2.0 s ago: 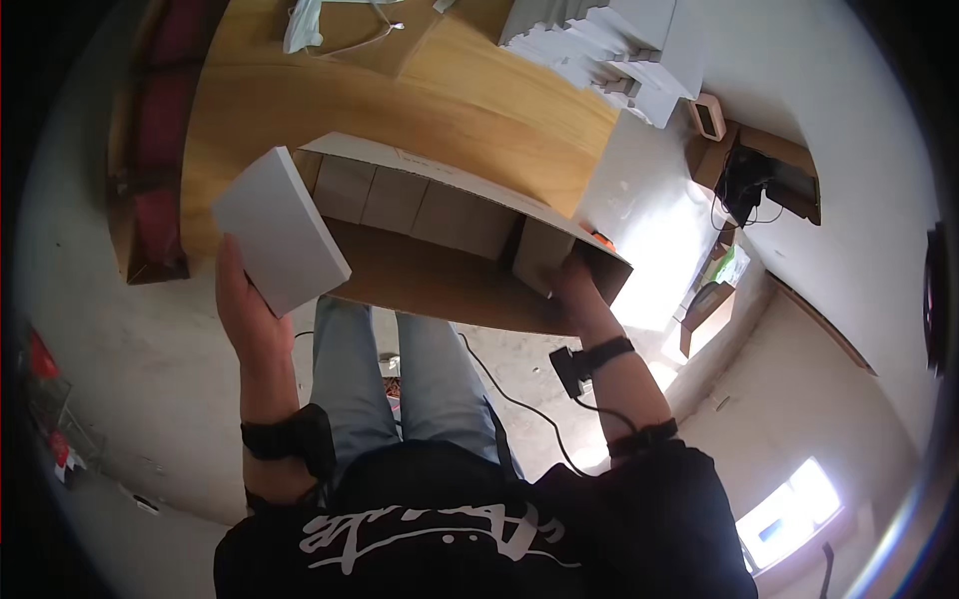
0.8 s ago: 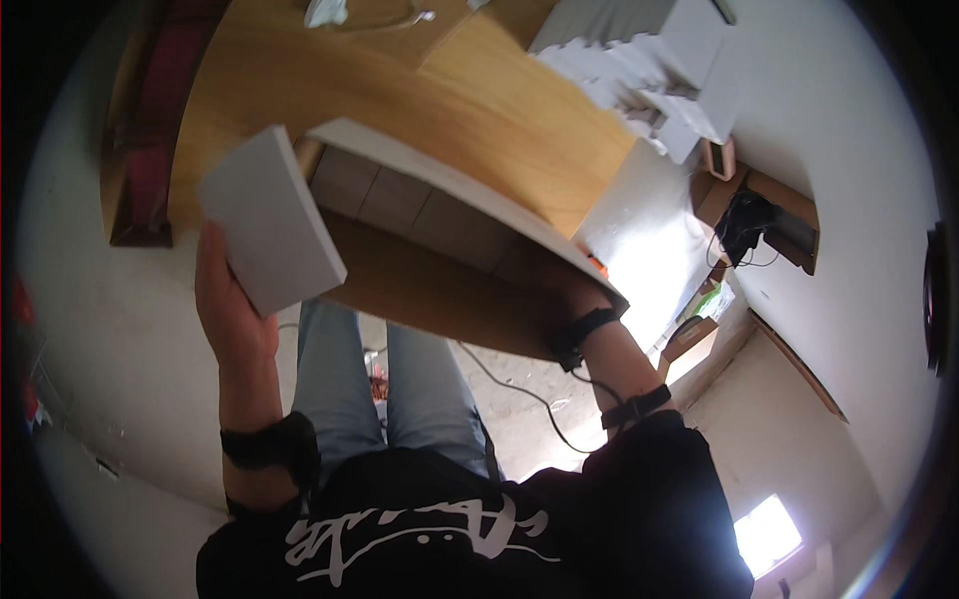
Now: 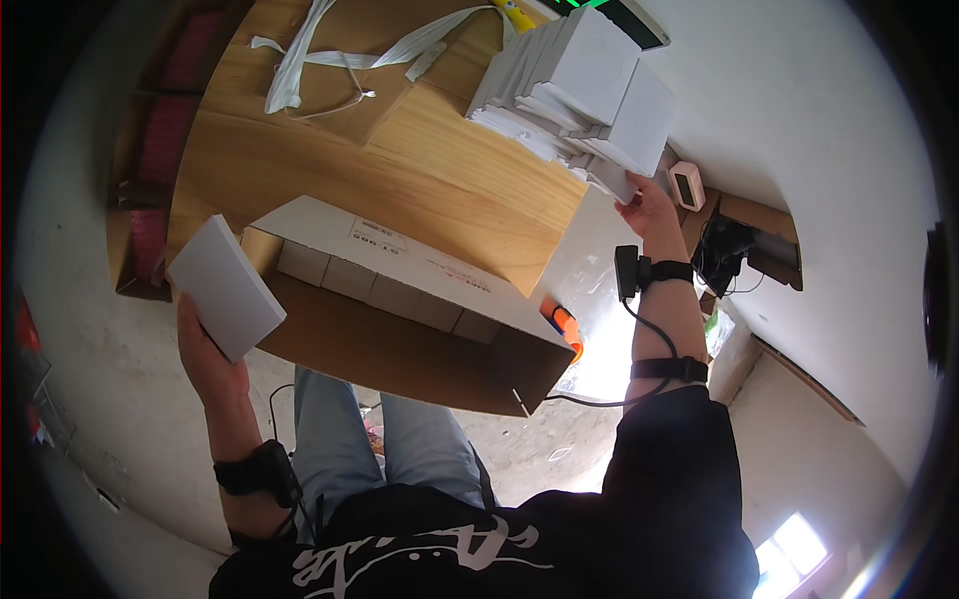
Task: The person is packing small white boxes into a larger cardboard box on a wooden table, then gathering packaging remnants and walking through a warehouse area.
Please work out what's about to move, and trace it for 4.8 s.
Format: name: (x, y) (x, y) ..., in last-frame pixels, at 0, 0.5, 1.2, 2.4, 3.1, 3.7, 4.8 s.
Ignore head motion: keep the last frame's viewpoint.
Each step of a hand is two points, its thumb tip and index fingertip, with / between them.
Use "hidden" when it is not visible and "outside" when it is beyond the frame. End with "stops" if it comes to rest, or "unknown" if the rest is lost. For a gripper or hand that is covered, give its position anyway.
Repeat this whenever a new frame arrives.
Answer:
small white box: (228, 286) (231, 287) (213, 302) (207, 289) (203, 292) (559, 47) (350, 342)
small white box: (611, 178) (676, 287) (318, 276) (295, 265) (295, 265) hidden hidden
stack of small white boxes: (641, 120) (641, 120) (641, 120) (641, 122) (637, 114) (635, 112) (658, 297)
left hand: (183, 297)/(200, 273) (185, 295)/(206, 272) (176, 307)/(193, 288) (171, 300)/(189, 280) (164, 305)/(181, 279) outside/(549, 17) (326, 285)/(342, 281)
right hand: (630, 173)/(628, 175) (664, 306)/(662, 283) (330, 277)/(329, 271) (670, 139)/(657, 148) (655, 119)/(654, 133) (645, 116)/(637, 130) (670, 342)/(652, 271)

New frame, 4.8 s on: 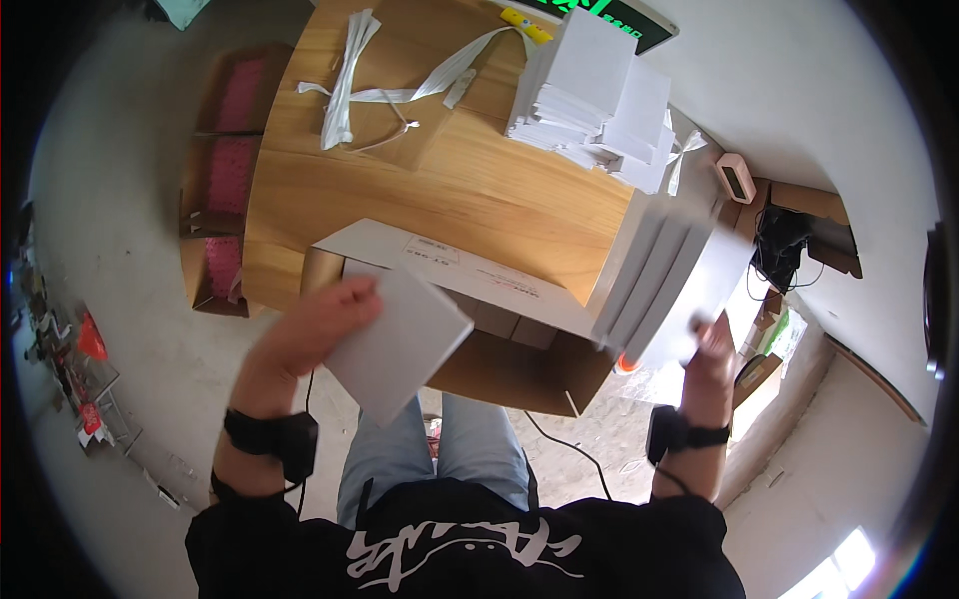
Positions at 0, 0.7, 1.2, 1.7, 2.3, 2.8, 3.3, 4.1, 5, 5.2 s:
small white box: (399, 338) (394, 278) (352, 283) stops
stack of small white boxes: (674, 285) (441, 331) (426, 299) (395, 291) stops
stack of small white boxes: hidden hidden hidden hidden (643, 117) (640, 114) (650, 246) (490, 350) (471, 302) (464, 298)
left hand: (376, 291)/(392, 289) (362, 266)/(360, 247) (335, 299)/(341, 282) (307, 283)/(317, 265) (297, 276)/(315, 266) (293, 283)/(306, 280) (322, 281)/(328, 240) (301, 271)/(297, 246) (315, 277)/(324, 260) (317, 273)/(325, 257)
right hand: (697, 331)/(681, 263) (465, 337)/(456, 330) (441, 311)/(447, 292) (425, 308)/(431, 303) (673, 155)/(672, 163) (651, 105)/(645, 118) (688, 282)/(649, 238) (499, 373)/(499, 328) (481, 318)/(487, 310) (479, 310)/(483, 304)

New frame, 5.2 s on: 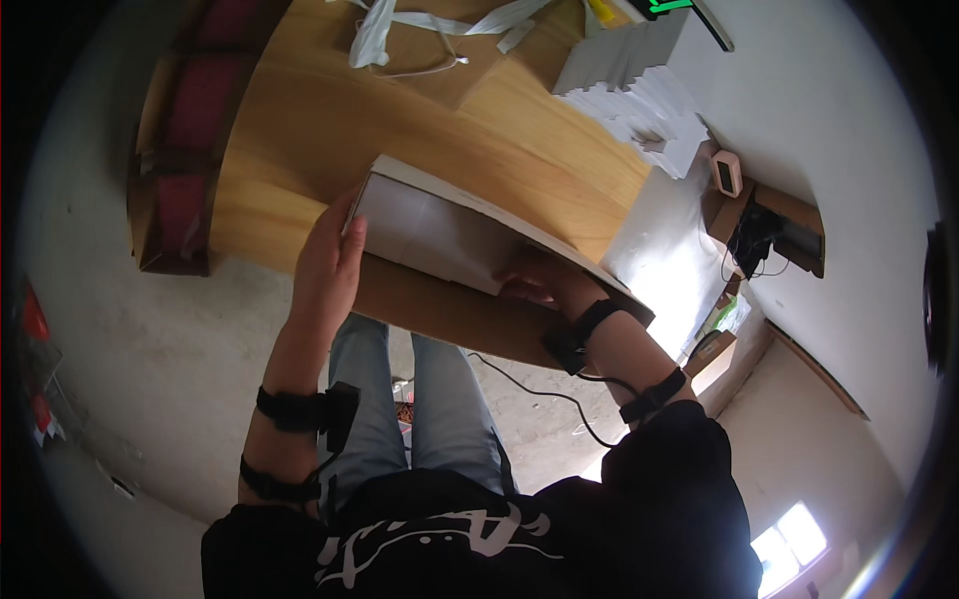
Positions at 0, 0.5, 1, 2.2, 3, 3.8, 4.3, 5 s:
stack of small white boxes: (682, 145) (682, 145) (665, 138) (557, 300) (548, 283) stops
stack of small white boxes: hidden hidden hidden hidden (686, 140) (660, 137) (678, 150) (608, 376)
left hand: (361, 214)/(360, 194) (333, 232)/(332, 222) (319, 241)/(318, 235) (346, 231)/(344, 212) (334, 236)/(330, 221) (301, 243)/(303, 233) (305, 240)/(304, 226) (602, 365)/(579, 309)
right hand: (503, 268)/(503, 262) (685, 201)/(678, 198) (682, 139)/(669, 146) (573, 304)/(558, 296) (596, 307)/(578, 298) (659, 134)/(654, 137) (689, 161)/(678, 155) (596, 389)/(591, 347)

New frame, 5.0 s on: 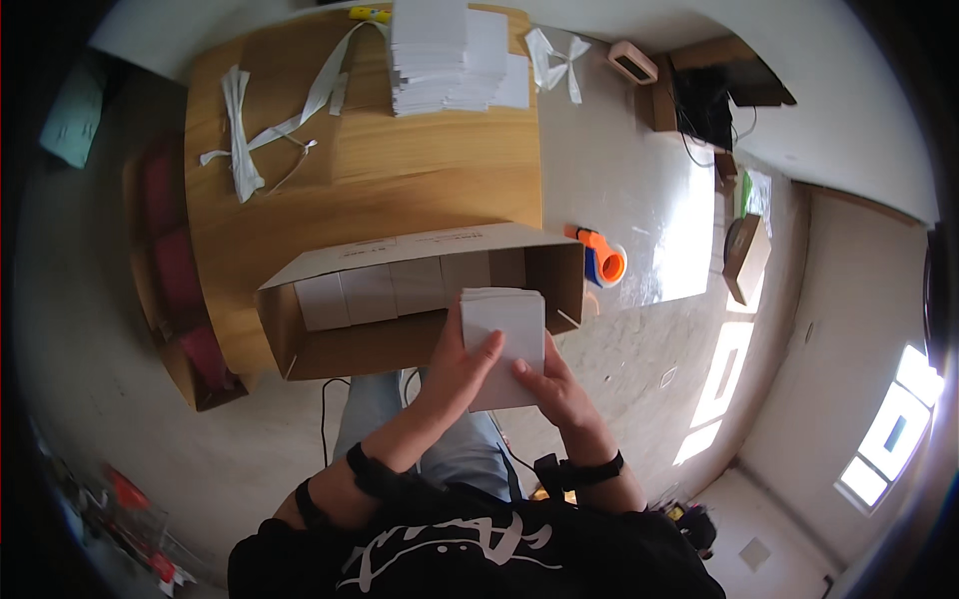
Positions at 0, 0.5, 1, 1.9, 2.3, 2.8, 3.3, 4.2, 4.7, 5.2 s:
stack of small white boxes: (502, 346) (521, 283) (514, 281) (519, 272) (508, 265) (496, 268) stops
stack of small white boxes: (429, 33) (429, 33) (429, 33) (429, 33) (429, 33) (429, 33) (423, 22) (474, 15) (457, 316) (354, 319)
left hand: (508, 335)/(478, 291) (510, 255)/(526, 271) (510, 260)/(493, 250) (494, 266)/(492, 253) (452, 268)/(451, 260) (377, 309)/(380, 304) (377, 13)/(403, 32) (458, 49)/(388, 27) (457, 375)/(384, 321) (286, 344)/(256, 328)
right hand: (523, 360)/(520, 318) (537, 301)/(544, 281) (521, 307)/(537, 280) (533, 301)/(535, 273) (499, 293)/(489, 278) (526, 238)/(515, 236) (454, 2)/(460, 29) (495, 50)/(476, 32) (480, 363)/(456, 310) (356, 308)/(356, 316)

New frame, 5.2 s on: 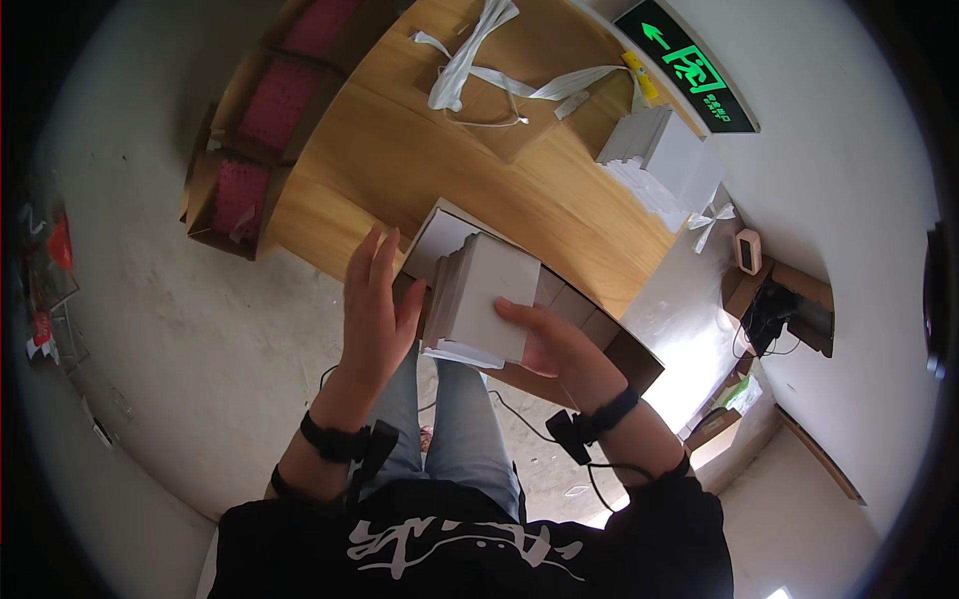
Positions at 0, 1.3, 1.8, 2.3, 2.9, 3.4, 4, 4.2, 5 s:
stack of small white boxes: (485, 301) (485, 297) (467, 293) (473, 284) (490, 306) (469, 289) (438, 266) stops
left hand: (416, 276)/(396, 236) (406, 318)/(411, 259) (399, 315)/(409, 257) (417, 281)/(414, 244) (420, 260)/(420, 230) (446, 219)/(455, 205) (440, 216)/(427, 211) (440, 217)/(428, 207) (425, 222)/(420, 205)
right hand: (506, 298)/(478, 296) (488, 334)/(487, 291) (467, 325)/(470, 289) (494, 304)/(510, 274) (511, 321)/(514, 290) (496, 270)/(487, 263) (444, 296)/(445, 287) (448, 274)/(446, 260) (457, 324)/(455, 316)

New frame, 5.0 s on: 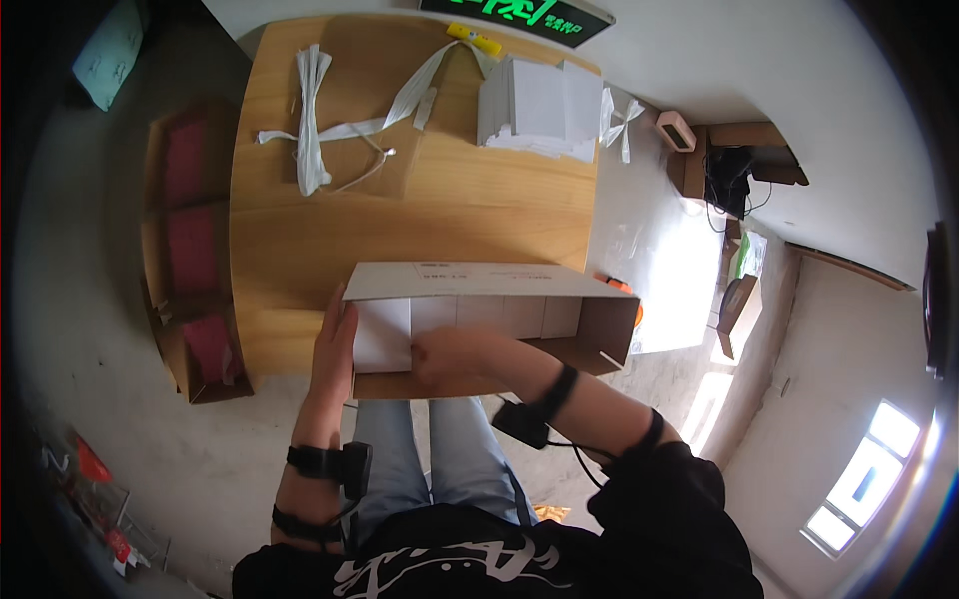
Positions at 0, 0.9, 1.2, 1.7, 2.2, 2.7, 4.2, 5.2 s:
large open cardboard box: (482, 329) (488, 323) (489, 323) (476, 321) (462, 338) (463, 332) (486, 322) (478, 328)
stack of small white boxes: (581, 105) (578, 100) (591, 104) (608, 300) (484, 347) (436, 329) stops
small white box: hidden hidden hidden (592, 133) hidden hidden (589, 136) (461, 331)
left hand: (351, 306)/(344, 288) (336, 317)/(340, 317) (336, 315)/(339, 317) (340, 315)/(343, 308) (362, 314)/(345, 298) (369, 320)/(348, 301) (352, 320)/(341, 318) (366, 317)/(351, 303)
right hand: (428, 372)/(426, 362) (576, 105)/(572, 113) (595, 109)/(584, 109) (643, 330)/(599, 286) (524, 342)/(498, 330) (462, 338)/(453, 320) (593, 142)/(599, 149) (470, 341)/(479, 328)

